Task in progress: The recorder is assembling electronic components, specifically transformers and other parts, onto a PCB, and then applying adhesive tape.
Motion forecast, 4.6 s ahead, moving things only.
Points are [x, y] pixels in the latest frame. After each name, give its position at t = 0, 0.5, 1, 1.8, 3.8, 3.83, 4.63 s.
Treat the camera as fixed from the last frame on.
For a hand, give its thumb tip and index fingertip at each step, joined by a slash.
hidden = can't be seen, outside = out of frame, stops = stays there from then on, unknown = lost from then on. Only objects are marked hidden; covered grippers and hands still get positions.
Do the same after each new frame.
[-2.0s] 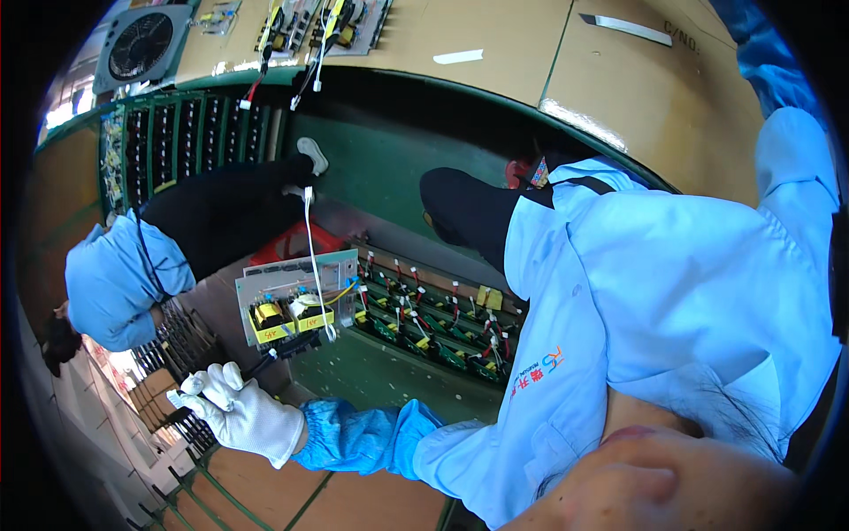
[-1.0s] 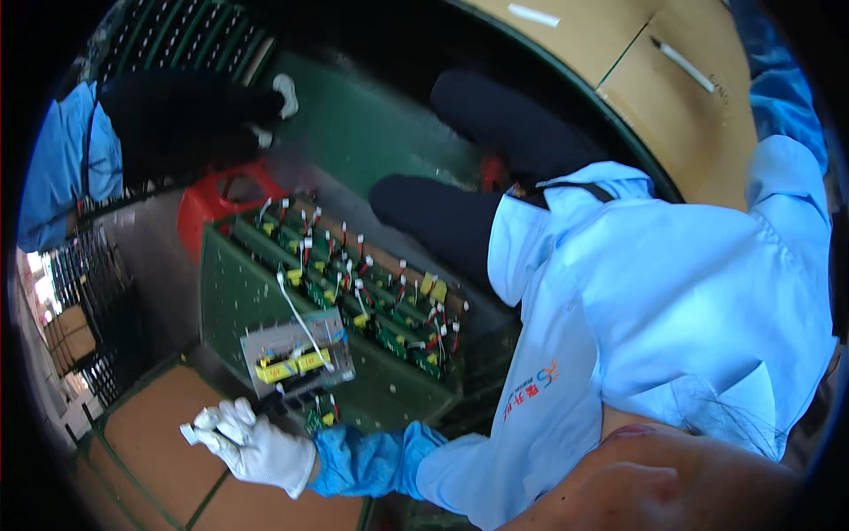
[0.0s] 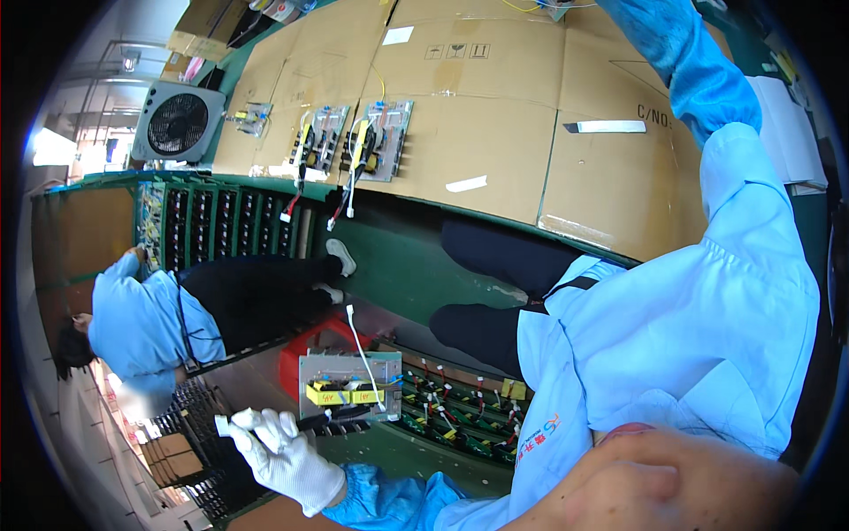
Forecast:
circuit board with yellow transformers: [349, 389] [345, 115] [412, 14] [422, 25] stops
circuit board with yellow transformers: hidden hidden hidden hidden [392, 509] [383, 509] [403, 86]
circuit board with yellow transformers: [557, 7] outside outside [596, 0] stops
left hand: [228, 428]/[240, 411] [175, 72]/[201, 70] outside [462, 76]/[481, 73] outside outside [245, 27]/[268, 24]
right hand: outside outside [701, 44]/[689, 54] [624, 47]/[601, 58] [398, 258]/[413, 269] [404, 249]/[417, 261] [575, 96]/[565, 120]

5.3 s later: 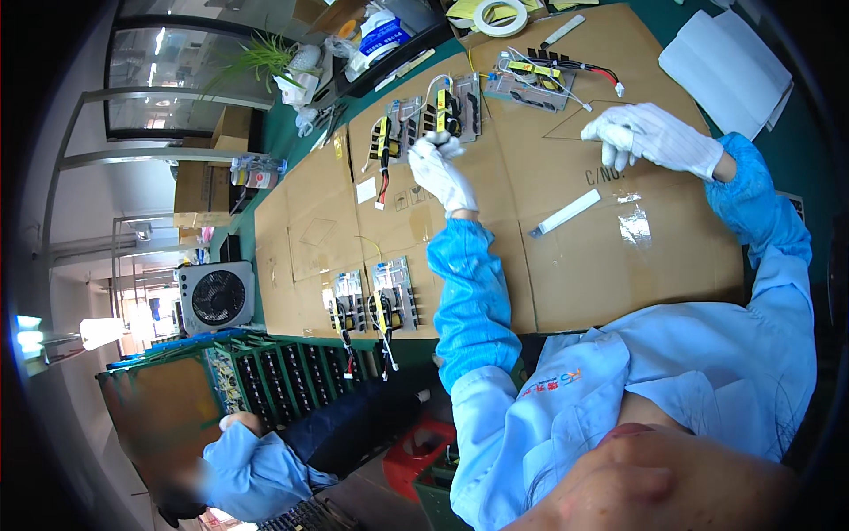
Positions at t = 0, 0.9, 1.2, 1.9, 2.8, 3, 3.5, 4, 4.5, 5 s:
circuit board with yellow transformers: [450, 110] [455, 108] [455, 108] [455, 108] [455, 108] [455, 108] [459, 103] [525, 238] stops
circuit board with yellow transformers: [531, 80] [535, 73] [559, 65] [551, 87] stops
blade with white wrapped handle: [566, 212] [566, 212] [566, 212] [566, 212] [553, 107] [549, 103] [566, 104] [571, 128] [552, 137] [531, 147]
left hand: [418, 139]/[433, 135] [454, 184]/[454, 177] [457, 178]/[462, 171] [449, 185]/[457, 176] [443, 202]/[418, 199] [444, 160]/[405, 155] [466, 115]/[445, 119] [518, 267]/[499, 233] [521, 270]/[485, 248] [516, 270]/[483, 251]
right hand: [607, 130]/[589, 137] [536, 62]/[551, 48] [559, 59]/[559, 34] [607, 210]/[575, 184] [581, 144]/[565, 136] [556, 133]/[559, 140] [554, 121]/[567, 124] [552, 144]/[557, 149] [560, 213]/[545, 209] [535, 181]/[534, 191]

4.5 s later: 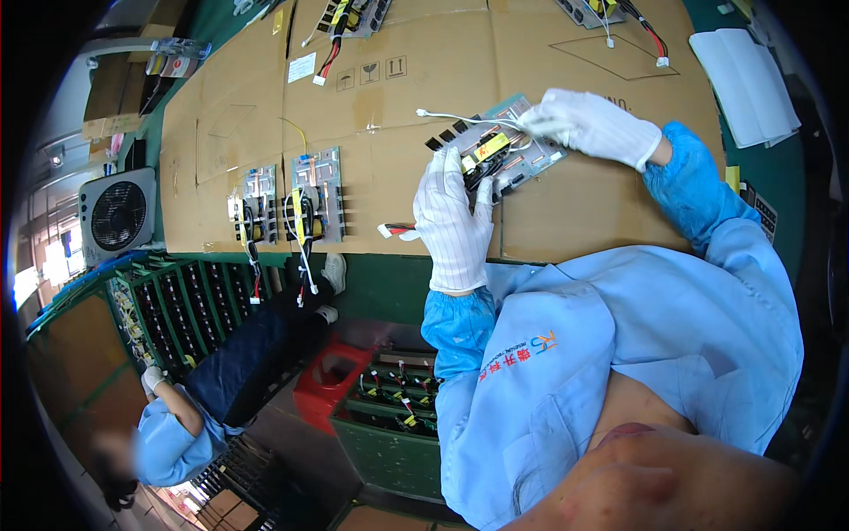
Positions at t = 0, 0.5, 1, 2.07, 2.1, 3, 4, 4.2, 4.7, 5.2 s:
blade with white wrapped handle: [570, 48] [548, 48] [540, 60] [584, 58] [586, 59] [563, 63] [568, 54] [573, 55] [602, 104] [590, 47]
left hand: [488, 184]/[450, 151] [481, 183]/[447, 153] [476, 184]/[447, 154] [524, 90]/[537, 92] [524, 90]/[537, 92] [516, 95]/[529, 102] stops
right hand: [549, 131]/[529, 122] [539, 86]/[527, 98] [528, 94]/[518, 115] [572, 81]/[555, 58] [572, 80]/[556, 47] [571, 82]/[545, 64] [586, 81]/[556, 56] [591, 81]/[563, 48] [611, 114]/[591, 102] [606, 56]/[586, 42]

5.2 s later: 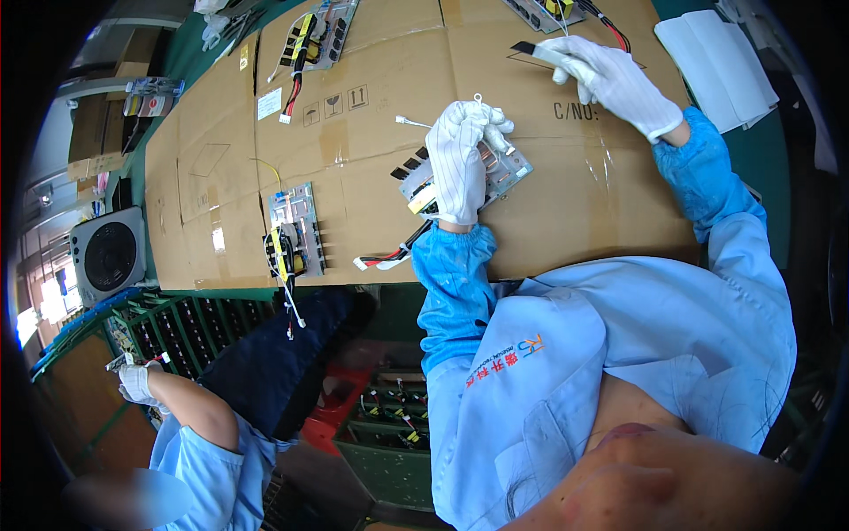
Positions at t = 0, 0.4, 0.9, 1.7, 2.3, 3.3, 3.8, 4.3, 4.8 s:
blade with white wrapped handle: [545, 56] [512, 90] [518, 79] [529, 63] [510, 83] [522, 109] [516, 101] stops
left hand: [476, 113]/[492, 118] [481, 115]/[494, 120] [477, 121]/[496, 126] [506, 116]/[499, 115] [522, 118]/[513, 122] [500, 123]/[507, 127] [498, 122]/[508, 119] [504, 124]/[516, 132] [503, 127]/[513, 132]
right hand: [564, 62]/[544, 48] [533, 100]/[515, 79] [535, 90]/[523, 73] [533, 81]/[524, 65] [510, 100]/[495, 80] [547, 117]/[518, 97] [538, 111]/[512, 91] [533, 108]/[511, 86] [540, 108]/[511, 88]

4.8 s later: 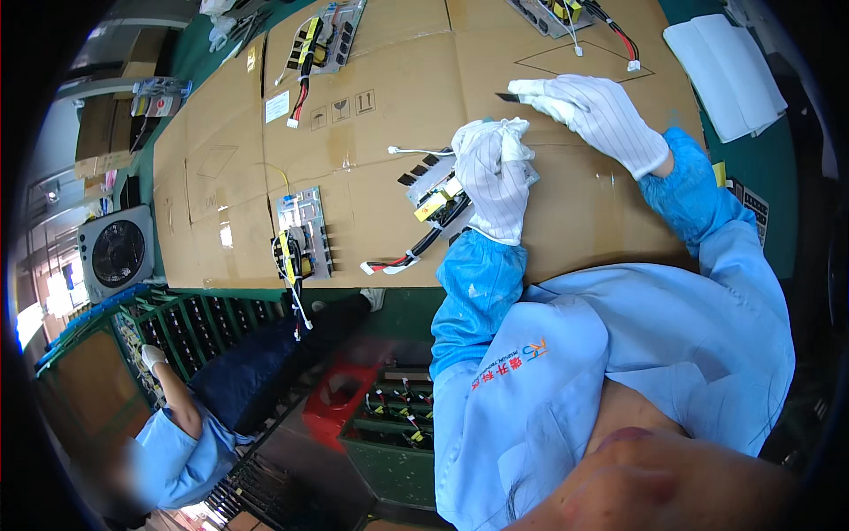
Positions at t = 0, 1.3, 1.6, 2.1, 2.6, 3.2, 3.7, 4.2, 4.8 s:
blade with white wrapped handle: [525, 100] [444, 107] [469, 192] [459, 178] [479, 183] [504, 123] [536, 42] [529, 51] [532, 21]
left hand: [509, 131]/[518, 135] [530, 174]/[525, 152] [540, 177]/[533, 154] [542, 203]/[524, 194] [483, 192]/[436, 153] [484, 193]/[468, 184] [393, 250]/[353, 261] [370, 247]/[343, 257] [387, 241]/[378, 235]
right hand: [546, 110]/[516, 91] [462, 153]/[434, 159] [502, 209]/[461, 194] [487, 179]/[438, 189] [477, 210]/[405, 133] [489, 172]/[471, 139] [524, 87]/[510, 67] [518, 84]/[504, 64] [523, 51]/[503, 33]

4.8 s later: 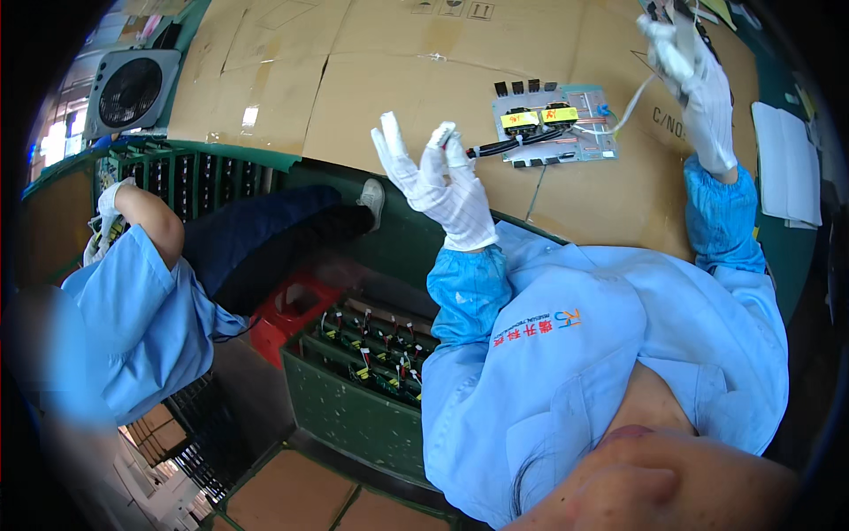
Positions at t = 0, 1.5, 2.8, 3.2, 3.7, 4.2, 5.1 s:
blade with white wrapped handle: [685, 33] [657, 112] [601, 83] [625, 105] [616, 57] [684, 109] [687, 124]
left hand: [456, 137]/[450, 128] [536, 148]/[530, 101] [541, 153]/[540, 110] [542, 151]/[533, 91] [508, 150]/[510, 102] [515, 122]/[519, 91] [532, 136]/[522, 91]
right hand: [669, 47]/[652, 27] [652, 117]/[631, 104] [591, 111]/[600, 72] [619, 110]/[608, 89] [608, 74]/[589, 65] [667, 110]/[642, 103] [676, 121]/[651, 107]

